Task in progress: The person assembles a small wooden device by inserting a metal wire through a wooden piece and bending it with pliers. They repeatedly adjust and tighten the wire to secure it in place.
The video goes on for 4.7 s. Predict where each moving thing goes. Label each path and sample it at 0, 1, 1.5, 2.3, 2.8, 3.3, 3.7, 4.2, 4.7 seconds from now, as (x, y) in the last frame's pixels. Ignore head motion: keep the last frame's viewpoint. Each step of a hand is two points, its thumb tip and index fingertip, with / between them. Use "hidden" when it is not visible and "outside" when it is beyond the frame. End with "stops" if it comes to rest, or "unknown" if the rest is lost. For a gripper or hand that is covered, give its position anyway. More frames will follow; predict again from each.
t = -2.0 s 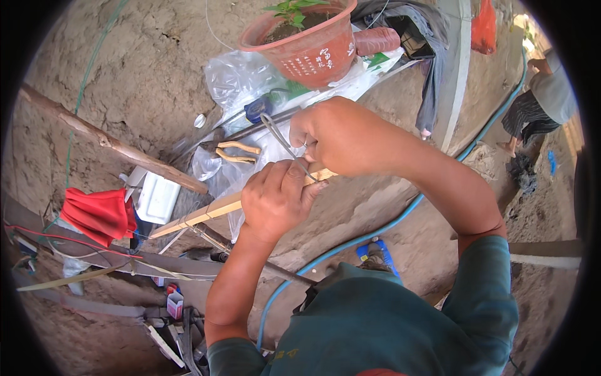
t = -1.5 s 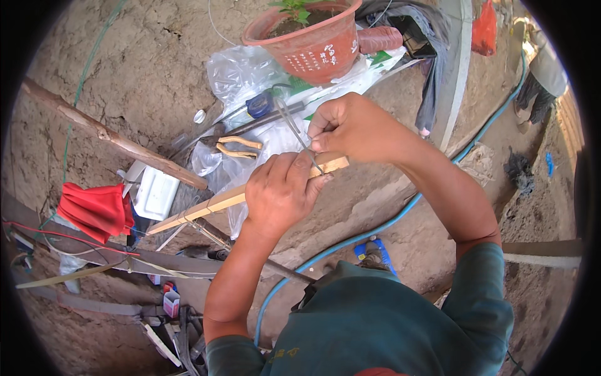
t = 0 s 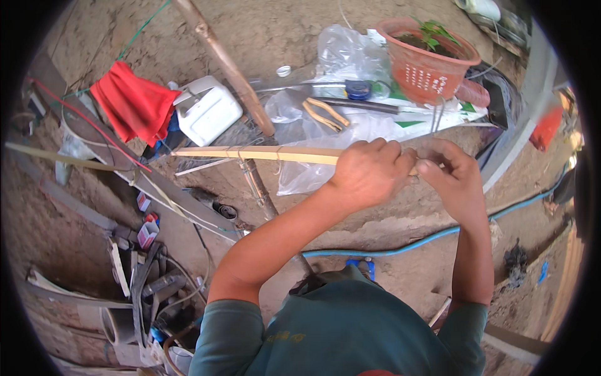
thick bent wire loop: (437, 119) (418, 120) stops
short thin wire piece: hidden hidden hidden hidden hidden (220, 110) (271, 206) (343, 247) (352, 265)
left hand: (403, 179)/(404, 156) (388, 156)/(392, 132) (310, 217)/(308, 204) (268, 212)/(270, 204) (267, 229)/(269, 224) (257, 232)/(258, 226) (266, 215)/(277, 210) (331, 245)/(329, 246) (347, 268)/(344, 269)
right hand: (420, 163)/(423, 150) (428, 145)/(431, 133) (385, 226)/(386, 223) (242, 129)/(246, 126) (261, 125)/(261, 126) (221, 116)/(221, 112) (277, 201)/(280, 192) (358, 246)/(362, 246) (373, 264)/(376, 264)

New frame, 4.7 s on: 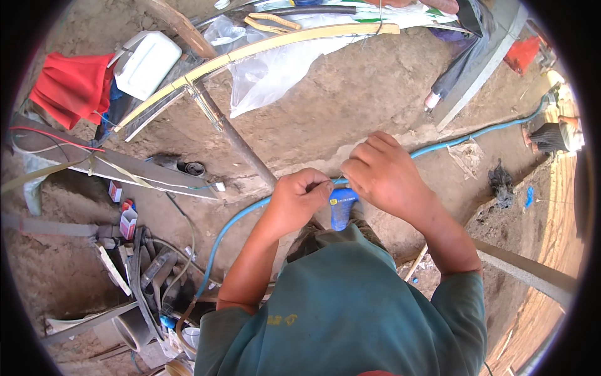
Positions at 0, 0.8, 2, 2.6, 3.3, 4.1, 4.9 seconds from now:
short thin wire piece: (336, 181) (321, 188) (328, 169) (336, 182) (337, 189) (336, 193) (325, 194)
left hand: (330, 187)/(328, 189) (310, 186)/(314, 192) (322, 170)/(324, 175) (329, 178)/(329, 186) (330, 185)/(329, 191) (330, 190)/(330, 198) (315, 194)/(321, 200)
right hand: (361, 175)/(365, 175) (341, 178)/(347, 182) (331, 160)/(331, 163) (342, 168)/(333, 169) (345, 178)/(336, 175) (345, 185)/(336, 178) (336, 189)/(326, 181)

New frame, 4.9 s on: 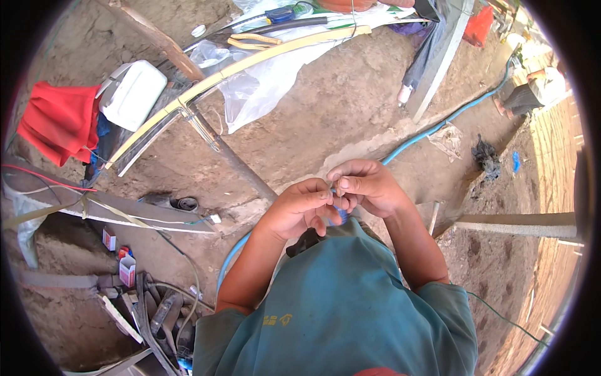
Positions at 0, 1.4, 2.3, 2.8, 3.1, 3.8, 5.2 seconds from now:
pliers with yellow handles: (244, 39) (234, 31) (312, 226) (311, 219) (312, 215) (310, 206) (317, 212)
short thin wire piece: (333, 190) (258, 211) (271, 198) (273, 198) (274, 197) (272, 192) (281, 195)
left hand: (323, 192)/(330, 197) (250, 210)/(256, 212) (266, 203)/(274, 204) (272, 205)/(274, 206) (269, 197)/(279, 196) (267, 195)/(271, 205) (277, 198)/(280, 202)
right hand: (343, 181)/(332, 177) (248, 34)/(258, 27) (338, 238)/(322, 249) (330, 230)/(329, 247) (326, 225)/(332, 240) (317, 229)/(338, 231) (326, 236)/(337, 223)

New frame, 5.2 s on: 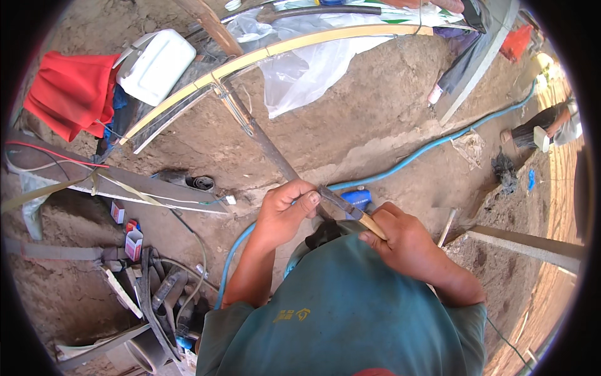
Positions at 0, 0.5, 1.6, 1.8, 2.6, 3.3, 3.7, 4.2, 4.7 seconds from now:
pliers with yellow handles: (359, 215) (360, 210) (357, 220) (358, 224) (357, 228) (379, 208) (370, 211) (372, 212) (369, 217)
short thin wire piece: (319, 192) (321, 189) (324, 187) (326, 188) (321, 200) (330, 182) (340, 175) (339, 182) (336, 195)
left hand: (316, 194)/(316, 199) (317, 193)/(319, 194) (321, 206)/(319, 188) (323, 214)/(320, 192) (328, 218)/(328, 197) (324, 189)/(329, 178) (335, 190)/(335, 174) (328, 193)/(335, 183) (328, 200)/(334, 203)
right hand: (363, 239)/(375, 227) (362, 234)/(375, 226) (362, 246)/(377, 236) (359, 253)/(373, 243) (369, 253)/(368, 255) (378, 232)/(376, 210) (369, 240)/(369, 212) (378, 231)/(379, 216) (383, 236)/(376, 224)

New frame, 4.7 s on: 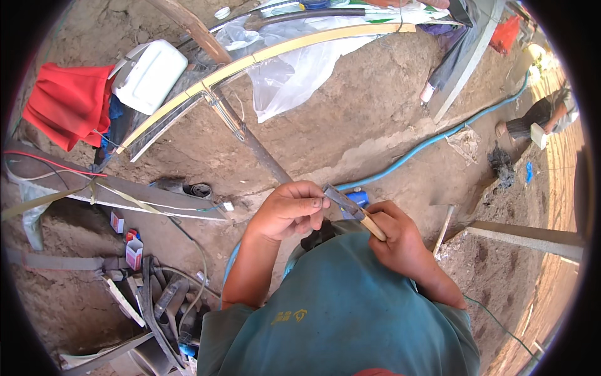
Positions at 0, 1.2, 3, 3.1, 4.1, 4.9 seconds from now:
pliers with yellow handles: (360, 214) (260, 25) (254, 37) stops
short thin wire piece: (327, 195) (276, 213) hidden hidden (409, 65) (393, 40)
left hand: (318, 199)/(325, 203) (271, 211)/(276, 211) (376, 36)/(371, 21) (377, 37)/(371, 22) (405, 55)/(404, 61) (380, 29)/(373, 20)
right hand: (376, 234)/(368, 222) (260, 35)/(267, 25) (413, 51)/(416, 39) (413, 52)/(416, 40) (410, 69)/(409, 74) (401, 40)/(400, 52)

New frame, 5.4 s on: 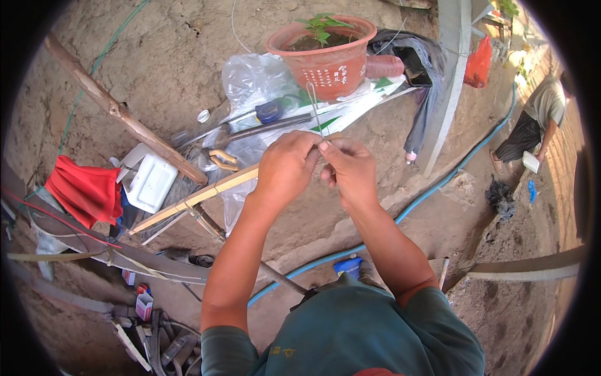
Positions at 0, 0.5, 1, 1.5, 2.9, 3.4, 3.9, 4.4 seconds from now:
thick bent wire loop: (315, 109) (312, 108) (312, 114) (302, 135) (241, 310) (255, 332) (280, 303) (279, 289)
short thin wire piece: (319, 143) (323, 141) (322, 148) (319, 172) (282, 314) (304, 305) (312, 307) (319, 270)
left hand: (316, 152)/(316, 139) (318, 148)/(316, 142) (319, 151)/(316, 146) (316, 178)/(316, 168) (287, 328)/(274, 313) (307, 337)/(289, 320) (318, 316)/(301, 299) (317, 303)/(302, 286)
right hand: (324, 142)/(326, 147) (329, 141)/(326, 140) (348, 129)/(334, 132) (328, 143)/(311, 152) (292, 320)/(279, 297) (327, 304)/(302, 303) (318, 293)/(306, 296) (330, 264)/(314, 269)

